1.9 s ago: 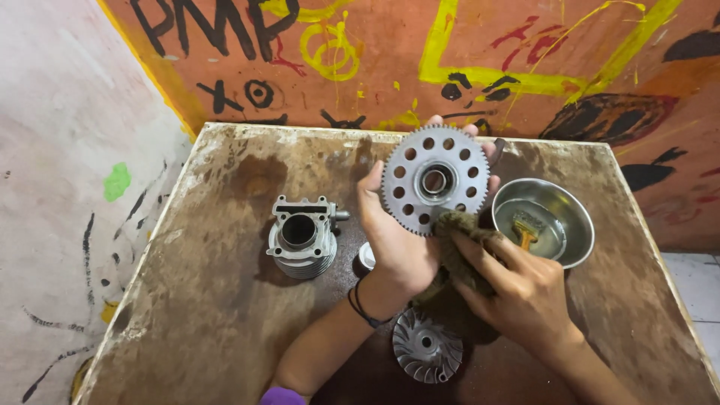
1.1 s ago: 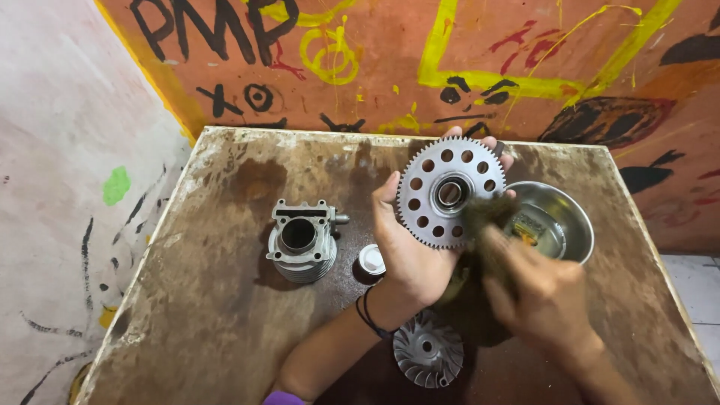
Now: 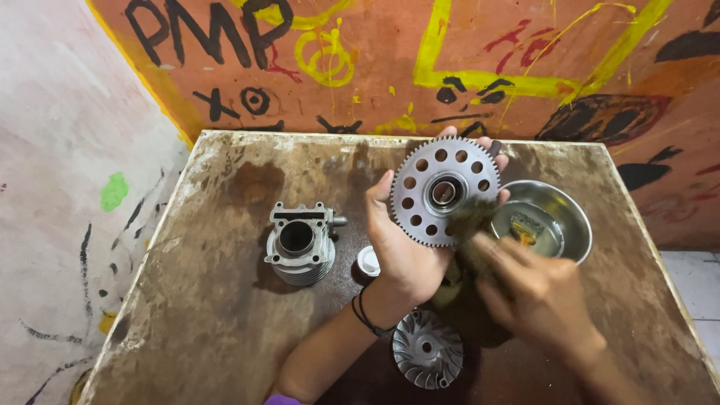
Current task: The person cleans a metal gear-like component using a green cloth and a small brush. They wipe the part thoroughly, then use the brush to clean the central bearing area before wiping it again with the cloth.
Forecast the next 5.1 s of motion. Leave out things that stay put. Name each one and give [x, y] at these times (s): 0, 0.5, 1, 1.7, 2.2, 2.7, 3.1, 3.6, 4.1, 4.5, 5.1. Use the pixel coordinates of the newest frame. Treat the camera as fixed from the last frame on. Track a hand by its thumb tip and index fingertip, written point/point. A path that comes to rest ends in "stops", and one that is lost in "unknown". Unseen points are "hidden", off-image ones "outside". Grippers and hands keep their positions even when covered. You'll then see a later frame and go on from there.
metal gear with round holes: [444, 191] [456, 191] [468, 199] [482, 206] [473, 206] [459, 200] [461, 202] [462, 205] [459, 208] [465, 206] [469, 202]
dark green cloth: [472, 273] [472, 272] [483, 264] [469, 270] [477, 276] [484, 269] [471, 279] [469, 277] [487, 268] [469, 279] [467, 275]
left hand: [389, 167]/[455, 128] [409, 169]/[469, 130] [430, 167]/[484, 154] [428, 182]/[507, 154] [422, 181]/[496, 148] [411, 182]/[477, 146] [415, 182]/[479, 144] [413, 184]/[480, 144] [417, 186]/[485, 147] [415, 184]/[487, 145] [413, 180]/[488, 144]
right hand: [483, 280]/[476, 240] [473, 274]/[464, 232] [483, 223]/[470, 183] [466, 267]/[446, 230] [474, 255]/[467, 215] [485, 240]/[489, 195] [470, 262]/[469, 223] [469, 263]/[468, 220] [491, 237]/[493, 192] [465, 263]/[459, 220] [459, 258]/[451, 219]

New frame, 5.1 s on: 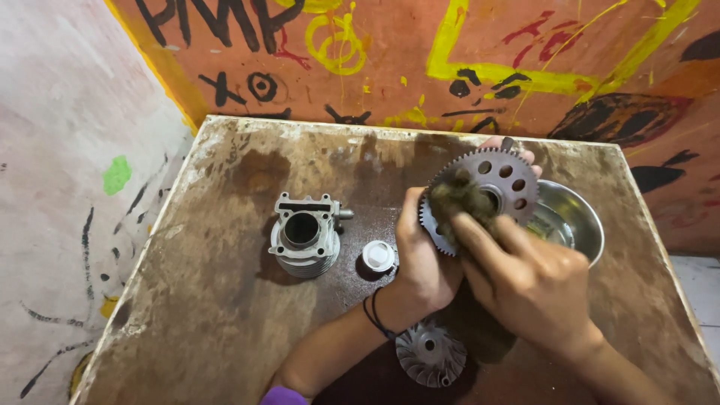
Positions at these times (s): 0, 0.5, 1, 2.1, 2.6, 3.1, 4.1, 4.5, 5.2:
metal gear with round holes: [479, 201] [479, 209] [479, 202] [454, 195] stops
dark green cloth: [475, 276] [490, 272] [474, 284] [475, 298] [485, 294] [494, 292] [471, 303] [485, 296] [484, 297]
left hand: [422, 177]/[501, 142] [428, 180]/[503, 148] [423, 179]/[499, 143] [392, 165]/[460, 141] [395, 162]/[469, 134] [397, 163]/[468, 139] stops
right hand: [466, 258]/[460, 218] [487, 238]/[477, 195] [477, 274]/[457, 231] [486, 293]/[478, 255] [496, 279]/[495, 248] [503, 273]/[498, 235] [480, 288]/[474, 252] [492, 275]/[486, 238] [499, 287]/[489, 248]

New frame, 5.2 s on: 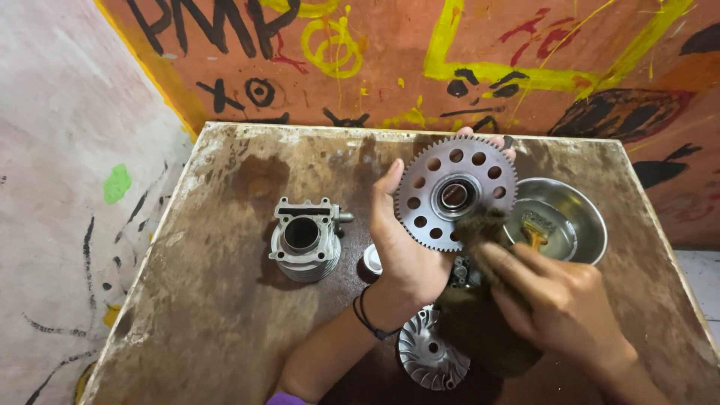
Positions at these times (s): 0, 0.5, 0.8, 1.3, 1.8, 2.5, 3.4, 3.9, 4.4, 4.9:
dark green cloth: [484, 296] [493, 295] [489, 300] [490, 300] [501, 297] [486, 304] [505, 297] [494, 305] [484, 310] [485, 297]
left hand: [393, 162]/[461, 137] [394, 163]/[462, 137] [394, 166]/[457, 141] [396, 165]/[462, 140] [398, 164]/[465, 142] [395, 167]/[457, 146] [396, 165]/[458, 148] [399, 167]/[464, 148] [401, 166]/[457, 152] [398, 168]/[453, 154]
right hand: [499, 285]/[487, 246] [504, 281]/[495, 242] [502, 292]/[491, 247] [501, 288]/[493, 240] [508, 279]/[502, 227] [496, 301]/[483, 255] [505, 276]/[494, 222] [495, 294]/[477, 243] [489, 302]/[471, 252] [494, 280]/[489, 235]

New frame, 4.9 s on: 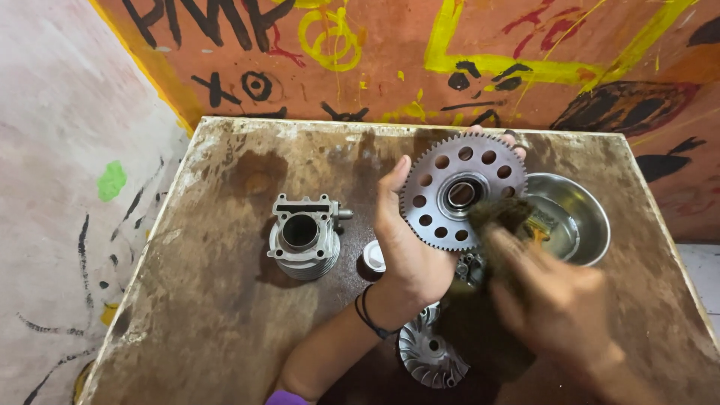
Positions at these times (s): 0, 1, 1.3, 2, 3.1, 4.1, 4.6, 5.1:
metal gear with round holes: [462, 191] [464, 192] [465, 191] [463, 190] [460, 189] [465, 191] [468, 197] [474, 201]
dark green cloth: [487, 292] [484, 305] [483, 303] [497, 283] [483, 275] [499, 280] [501, 279] [528, 260]
left hand: [399, 162]/[455, 147] [402, 160]/[468, 144] [402, 160]/[456, 147] [402, 161]/[463, 142] [401, 157]/[462, 145] [402, 163]/[449, 151] [408, 166]/[463, 155] [415, 168]/[470, 156]
right hand: [496, 276]/[491, 230] [493, 297]/[470, 244] [489, 298]/[465, 249] [492, 257]/[476, 216] [471, 232]/[513, 246] [492, 227]/[530, 232] [493, 245]/[518, 234] [529, 193]/[555, 180]

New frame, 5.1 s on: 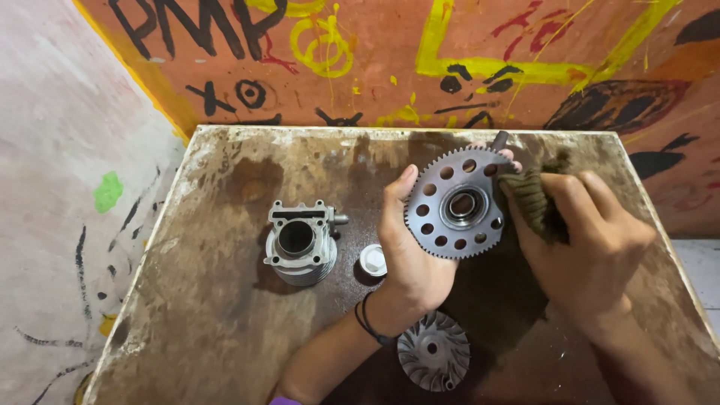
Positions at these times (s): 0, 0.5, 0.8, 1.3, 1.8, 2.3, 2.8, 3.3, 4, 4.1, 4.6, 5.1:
metal gear with round holes: [461, 202] [460, 200] [458, 202] [465, 209] [472, 204] [449, 190] [442, 185] [445, 190] [451, 189] [456, 193] [453, 194] [446, 194]
dark green cloth: [515, 259] [486, 254] [480, 251] [488, 250] [478, 269] [464, 287] [459, 290] [478, 283] [471, 287] [481, 285] [480, 285] [465, 292]
left hand: [404, 171]/[456, 158] [404, 168]/[454, 156] [410, 170]/[456, 158] [420, 173]/[463, 166] [420, 181]/[455, 172] [406, 160]/[455, 132] [386, 156]/[444, 124] [390, 163]/[446, 132] [401, 167]/[453, 132] [414, 173]/[465, 136] [404, 174]/[457, 138] [395, 170]/[451, 134]
right hand: [514, 194]/[538, 180] [494, 233]/[477, 182] [483, 225]/[472, 174] [481, 212]/[478, 161] [472, 239]/[451, 199] [478, 280]/[455, 234] [470, 291]/[453, 252] [494, 267]/[487, 221] [483, 276]/[463, 234] [491, 258]/[479, 210] [489, 262]/[481, 218] [475, 294]/[459, 253]

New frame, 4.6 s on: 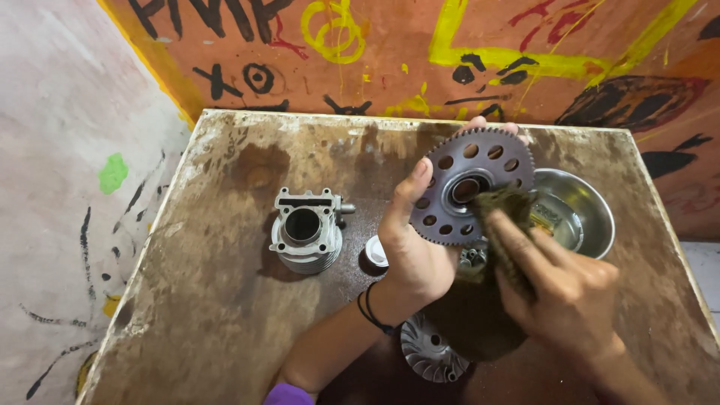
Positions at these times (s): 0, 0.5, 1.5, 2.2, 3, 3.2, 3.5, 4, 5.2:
metal gear with round holes: [470, 187] [464, 186] [466, 185] [470, 187] [472, 188] [470, 188] [472, 186] [477, 193] [485, 200]
dark green cloth: [491, 281] [474, 287] [491, 280] [497, 279] [488, 286] [483, 285] [486, 281] [506, 267] [487, 281]
left hand: [420, 164]/[476, 128] [411, 159]/[471, 123] [411, 159]/[471, 126] [417, 163]/[470, 132] [419, 163]/[466, 131] [416, 162]/[465, 132] [419, 159]/[471, 132] [440, 167]/[489, 134] [419, 157]/[509, 141]
right hand: [500, 258]/[496, 212] [484, 289]/[469, 248] [510, 262]/[503, 216] [511, 254]/[497, 212] [507, 266]/[489, 225] [497, 268]/[479, 231] [501, 260]/[489, 218] [525, 241]/[516, 176] [497, 255]/[481, 206]

